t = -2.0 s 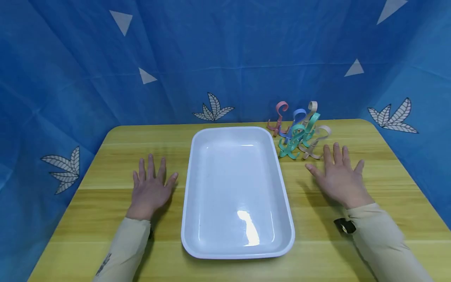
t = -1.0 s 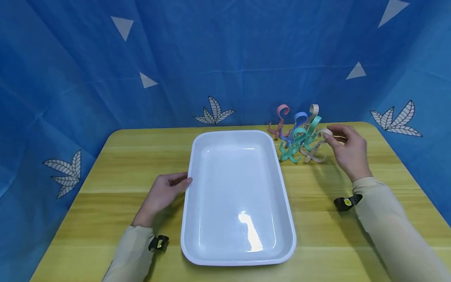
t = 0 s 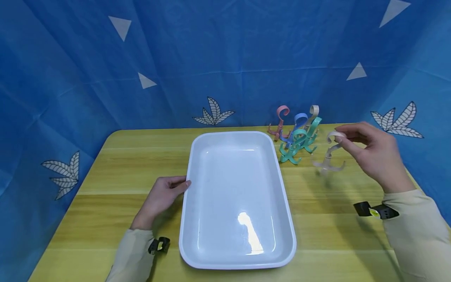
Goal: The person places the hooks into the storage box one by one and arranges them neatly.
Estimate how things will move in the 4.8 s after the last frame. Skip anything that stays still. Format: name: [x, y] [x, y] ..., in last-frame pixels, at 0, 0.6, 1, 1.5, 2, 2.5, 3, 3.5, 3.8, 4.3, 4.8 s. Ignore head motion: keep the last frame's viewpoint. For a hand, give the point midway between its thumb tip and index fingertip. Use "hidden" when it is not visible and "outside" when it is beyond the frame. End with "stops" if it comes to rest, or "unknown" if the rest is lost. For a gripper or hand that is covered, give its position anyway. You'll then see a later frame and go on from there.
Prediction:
beige plastic multi-prong hook: [329, 155] [297, 153] [281, 151] [260, 153] [243, 152] [231, 152] [223, 155] [217, 156] stops
right hand: [335, 133] [302, 134] [283, 133] [262, 135] [247, 135] [232, 134] [220, 139] [217, 140] [223, 138] [252, 134] [291, 125]

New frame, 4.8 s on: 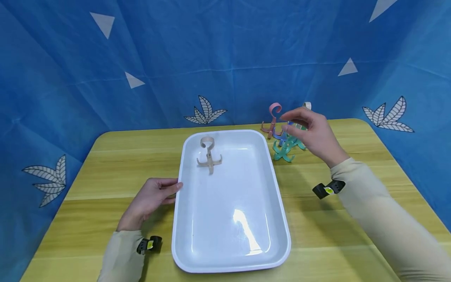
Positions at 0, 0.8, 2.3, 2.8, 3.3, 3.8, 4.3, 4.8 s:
green plastic multi-prong hook: [285, 148] [286, 147] [292, 147] [297, 148] [297, 145] [291, 142] [279, 144] [263, 145]
right hand: [283, 123] [290, 129] [297, 129] [303, 126] [303, 123] [297, 121] [284, 121] [266, 123]

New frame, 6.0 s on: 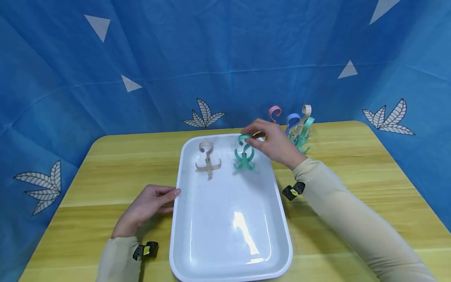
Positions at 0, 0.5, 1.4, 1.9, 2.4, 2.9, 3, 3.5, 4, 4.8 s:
right hand: [245, 138] [246, 140] [265, 133] [288, 126] [308, 117] [309, 119] [310, 120] [309, 121] [311, 121] [319, 117]

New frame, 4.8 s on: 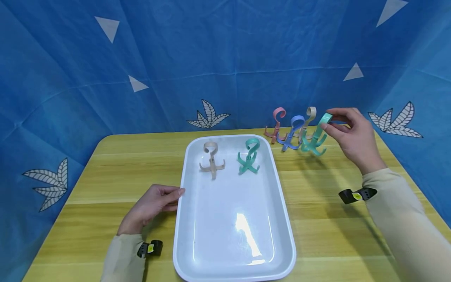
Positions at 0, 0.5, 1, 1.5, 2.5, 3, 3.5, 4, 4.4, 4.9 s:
green plastic multi-prong hook: [316, 136] [316, 139] [308, 145] [298, 151] [251, 174] [233, 183] [218, 188] stops
right hand: [324, 118] [324, 121] [318, 126] [305, 134] [252, 160] [229, 171] [217, 176] [214, 175] [219, 172] [247, 162]

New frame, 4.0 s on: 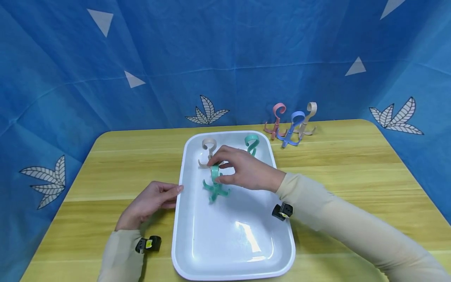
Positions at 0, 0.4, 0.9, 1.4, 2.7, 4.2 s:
right hand: [213, 173] [218, 170] [246, 159] [267, 148] [300, 113] [301, 117]

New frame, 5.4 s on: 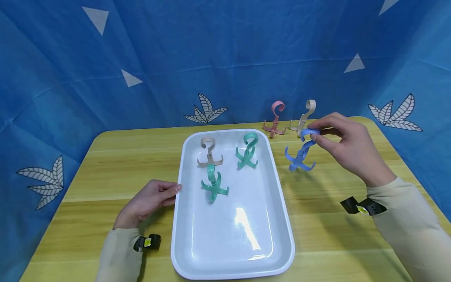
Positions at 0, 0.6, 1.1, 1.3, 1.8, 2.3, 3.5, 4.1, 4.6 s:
blue plastic multi-prong hook: [303, 152] [297, 154] [282, 164] [272, 166] [254, 178] stops
right hand: [309, 132] [305, 139] [288, 147] [276, 149] [257, 164] [252, 166] [252, 163] [258, 159] [276, 140]

